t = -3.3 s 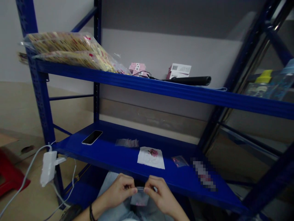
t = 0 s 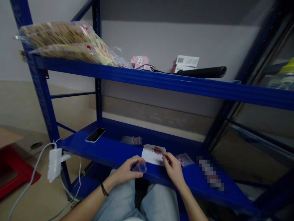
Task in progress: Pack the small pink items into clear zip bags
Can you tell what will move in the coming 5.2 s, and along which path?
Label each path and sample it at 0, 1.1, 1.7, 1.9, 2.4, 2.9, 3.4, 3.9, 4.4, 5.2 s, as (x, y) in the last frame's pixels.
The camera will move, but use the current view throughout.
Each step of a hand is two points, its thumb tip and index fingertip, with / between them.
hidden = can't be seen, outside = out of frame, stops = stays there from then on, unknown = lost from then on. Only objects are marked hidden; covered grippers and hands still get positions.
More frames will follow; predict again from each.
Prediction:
small clear zip bag: (140, 167) (148, 153) (148, 152) (147, 151) (149, 153) (149, 154) (149, 153) (142, 151) stops
left hand: (144, 175)/(146, 163) (152, 158)/(151, 147) (152, 156)/(151, 147) (152, 156)/(151, 147) (153, 159)/(153, 148) (153, 159)/(153, 149) (154, 158)/(153, 149) (142, 145)/(144, 143) (147, 149)/(146, 145) (144, 145)/(145, 144)
right hand: (163, 159)/(159, 158) (160, 154)/(158, 154) (161, 153)/(158, 153) (160, 154)/(157, 154) (159, 154)/(157, 154) (161, 154)/(158, 154) (155, 148)/(153, 151) (162, 153)/(159, 154) (160, 149)/(158, 151) (164, 149)/(160, 149)

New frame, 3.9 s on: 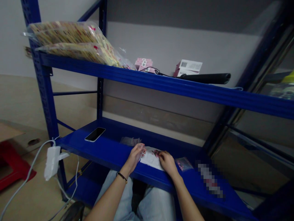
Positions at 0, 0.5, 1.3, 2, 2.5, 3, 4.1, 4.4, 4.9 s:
left hand: (142, 147)/(143, 146) (146, 152)/(146, 147) (143, 148)/(145, 146) (140, 145)/(143, 145) (142, 148)/(145, 147) (146, 152)/(147, 148) (150, 156)/(150, 150) (147, 152)/(148, 149) (147, 153)/(148, 148)
right hand: (161, 156)/(158, 157) (160, 152)/(158, 154) (163, 153)/(160, 152) (158, 157)/(156, 158) (158, 157)/(155, 157) (157, 155)/(155, 156) (157, 149)/(154, 151) (158, 154)/(156, 156) (155, 154)/(154, 155)

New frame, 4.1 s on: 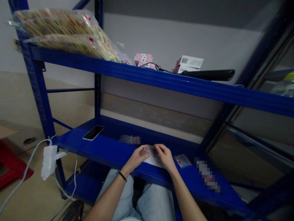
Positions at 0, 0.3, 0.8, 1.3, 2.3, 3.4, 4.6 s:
small clear zip bag: (145, 152) (143, 151) (143, 151) (143, 151) (142, 153) (140, 187) (140, 195)
left hand: (150, 154)/(150, 148) (147, 150)/(148, 147) (147, 151)/(147, 146) (147, 151)/(147, 147) (145, 149)/(147, 147) (139, 179)/(140, 184) (141, 188)/(138, 193)
right hand: (157, 147)/(153, 148) (157, 152)/(155, 153) (154, 152)/(153, 153) (155, 149)/(153, 151) (162, 164)/(158, 165) (147, 178)/(147, 182) (141, 187)/(143, 193)

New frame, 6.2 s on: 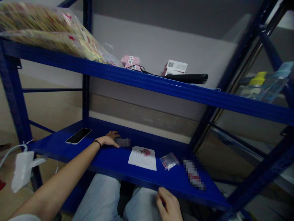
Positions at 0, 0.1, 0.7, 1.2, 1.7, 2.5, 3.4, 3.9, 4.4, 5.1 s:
small clear zip bag: (119, 141) (119, 142) (131, 158) (127, 172) (126, 173) (129, 166) (136, 154) (137, 155) (139, 162) (139, 160)
left hand: (118, 147)/(121, 137) (119, 147)/(121, 137) (129, 169)/(136, 151) (129, 187)/(135, 169) (130, 189)/(135, 168) (132, 181)/(135, 160) (141, 155)/(140, 148) (143, 159)/(142, 152) (140, 155)/(141, 153) (140, 154)/(141, 153)
right hand: (157, 195)/(156, 194) (155, 197)/(154, 197) (141, 173)/(135, 165) (130, 180)/(127, 182) (131, 188)/(124, 181) (153, 154)/(150, 153) (151, 153)/(150, 153) (146, 146)/(144, 150) (149, 156)/(147, 157) (144, 165)/(140, 161)

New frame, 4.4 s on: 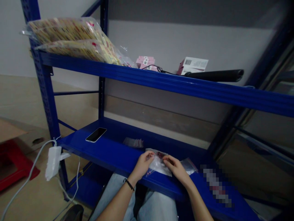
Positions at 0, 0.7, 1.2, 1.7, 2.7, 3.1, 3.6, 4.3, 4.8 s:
small clear zip bag: (154, 165) (154, 163) (153, 164) (155, 162) (149, 155) stops
left hand: (154, 158)/(156, 155) (155, 157)/(156, 156) (156, 157)/(156, 156) (160, 167)/(160, 157) (155, 157)/(154, 149) (150, 152)/(151, 149) (149, 153)/(151, 150) (149, 152)/(151, 150) (150, 157)/(152, 150)
right hand: (164, 160)/(162, 160) (160, 169)/(155, 164) (158, 167)/(155, 164) (158, 165)/(155, 160) (170, 155)/(166, 154) (166, 156)/(162, 156) (166, 155)/(162, 155) stops

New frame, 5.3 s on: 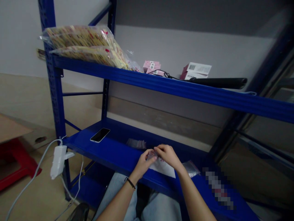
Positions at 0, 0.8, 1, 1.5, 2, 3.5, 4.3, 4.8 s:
small clear zip bag: (149, 158) (147, 159) (147, 158) (147, 159) (152, 158) (151, 154) (146, 191) (148, 187)
right hand: (158, 147)/(156, 151) (167, 155)/(164, 155) (167, 155)/(163, 155) (166, 155)/(163, 156) (158, 148)/(156, 150) (159, 146)/(155, 148) (154, 181)/(155, 187) (154, 181)/(155, 188)

